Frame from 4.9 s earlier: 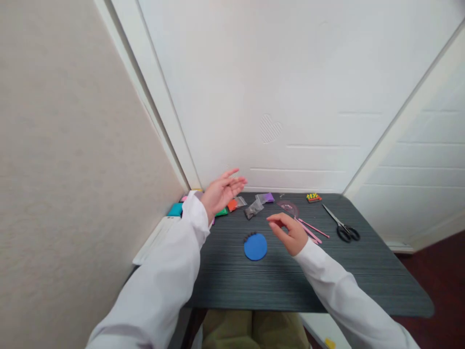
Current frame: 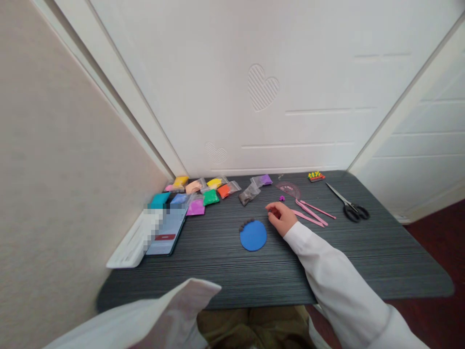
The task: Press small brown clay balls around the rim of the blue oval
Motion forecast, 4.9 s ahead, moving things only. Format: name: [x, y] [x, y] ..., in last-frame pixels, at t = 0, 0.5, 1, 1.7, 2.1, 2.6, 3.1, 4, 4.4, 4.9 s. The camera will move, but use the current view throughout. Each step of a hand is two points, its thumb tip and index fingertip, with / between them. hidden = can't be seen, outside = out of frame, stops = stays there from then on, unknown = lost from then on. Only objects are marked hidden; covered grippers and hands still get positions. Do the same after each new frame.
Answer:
right hand: [267, 211]/[265, 207] [265, 213]/[269, 214] [263, 215]/[262, 216] [265, 219]/[262, 211] [267, 215]/[260, 209] [264, 219]/[262, 213] [254, 230]/[250, 221] [262, 216]/[259, 212] [261, 218]/[258, 215] [261, 219]/[257, 215]

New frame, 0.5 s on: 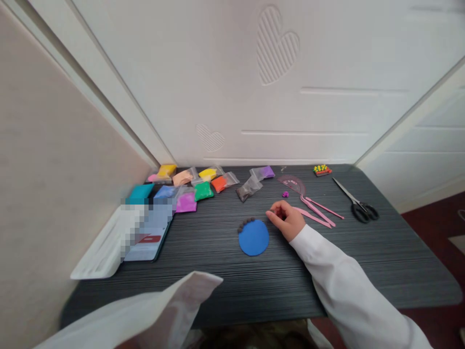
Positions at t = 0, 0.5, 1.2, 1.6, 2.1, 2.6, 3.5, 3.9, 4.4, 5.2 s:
right hand: [269, 214]/[272, 214] [266, 216]/[265, 216] [268, 220]/[265, 211] [271, 215]/[263, 209] [268, 220]/[265, 213] [257, 234]/[253, 225] [266, 217]/[262, 212] [265, 220]/[260, 215] stops

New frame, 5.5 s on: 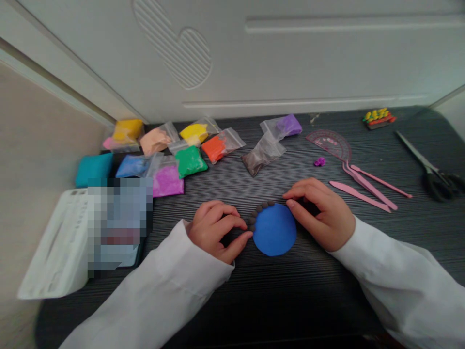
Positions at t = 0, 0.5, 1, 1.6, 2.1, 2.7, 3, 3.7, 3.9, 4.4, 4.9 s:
left hand: [246, 233]/[245, 229] [245, 233]/[252, 226] [245, 233]/[255, 229] [248, 235]/[254, 229] [249, 234]/[253, 229] [252, 233]/[254, 228] [252, 233]/[253, 229] [249, 234]/[252, 228] [249, 233]/[252, 227] [249, 232]/[250, 216] [251, 231]/[251, 215]

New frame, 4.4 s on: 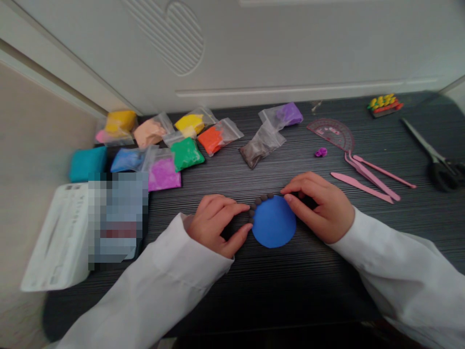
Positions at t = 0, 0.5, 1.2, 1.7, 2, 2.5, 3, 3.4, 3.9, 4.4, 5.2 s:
left hand: [247, 224]/[248, 208] [250, 224]/[249, 208] [251, 225]/[248, 222] [252, 224]/[250, 221] [252, 223]/[250, 219] [254, 227]/[249, 207] [252, 223]/[250, 206] [252, 225]/[252, 205] [255, 226]/[254, 201] [258, 227]/[259, 202] [258, 227]/[261, 202]
right hand: [290, 200]/[281, 195] [290, 200]/[282, 195] [289, 201]/[280, 195] [290, 201]/[280, 195] [288, 204]/[279, 197] [284, 208]/[278, 197] [272, 221]/[259, 198] [272, 220]/[257, 201] [274, 219]/[262, 195] [277, 217]/[264, 197] [280, 211]/[271, 194]

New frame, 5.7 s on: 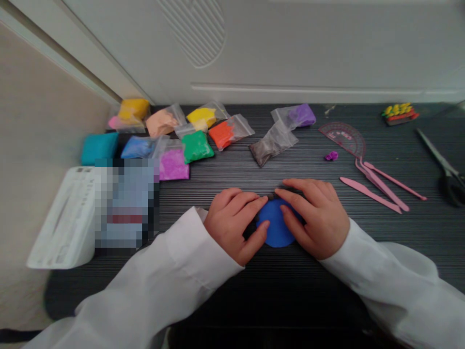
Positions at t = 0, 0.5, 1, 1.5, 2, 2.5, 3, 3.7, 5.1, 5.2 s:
clear bag of brown clay: [273, 143] [273, 143] [273, 143] [273, 143] [273, 143] [273, 143] [273, 143] [273, 148] [280, 155] [279, 157]
left hand: [263, 225]/[268, 200] [256, 218]/[263, 199] [254, 216]/[262, 199] [255, 216]/[261, 203] [256, 218]/[260, 202] [252, 215]/[256, 207] [248, 190]/[250, 176] [266, 158]/[266, 140] [277, 152]/[269, 144] [274, 147]/[266, 136]
right hand: [286, 211]/[276, 192] [285, 214]/[271, 196] [285, 213]/[271, 196] [282, 218]/[265, 199] [281, 217]/[266, 200] [282, 214]/[271, 196] [293, 201]/[284, 180] [303, 147]/[294, 145] [293, 156]/[289, 161] [292, 156]/[287, 161]

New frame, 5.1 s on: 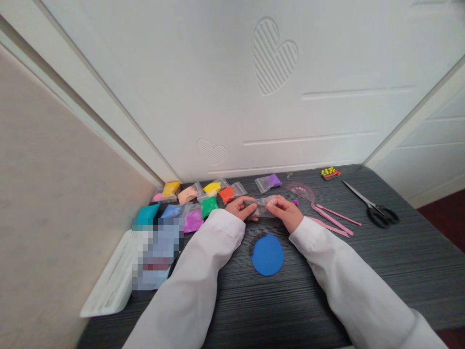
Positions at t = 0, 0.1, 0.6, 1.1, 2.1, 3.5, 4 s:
left hand: [258, 206]/[255, 201] [256, 203]/[252, 196] [260, 217]/[258, 200] [259, 218]/[259, 201] [262, 217]/[259, 205] [258, 210]/[254, 200] [260, 214]/[255, 202]
right hand: [267, 207]/[267, 210] [267, 207]/[266, 210] [272, 200]/[266, 201] [272, 210]/[262, 206] [266, 212]/[260, 206] [264, 213]/[260, 209] [262, 215]/[258, 209]

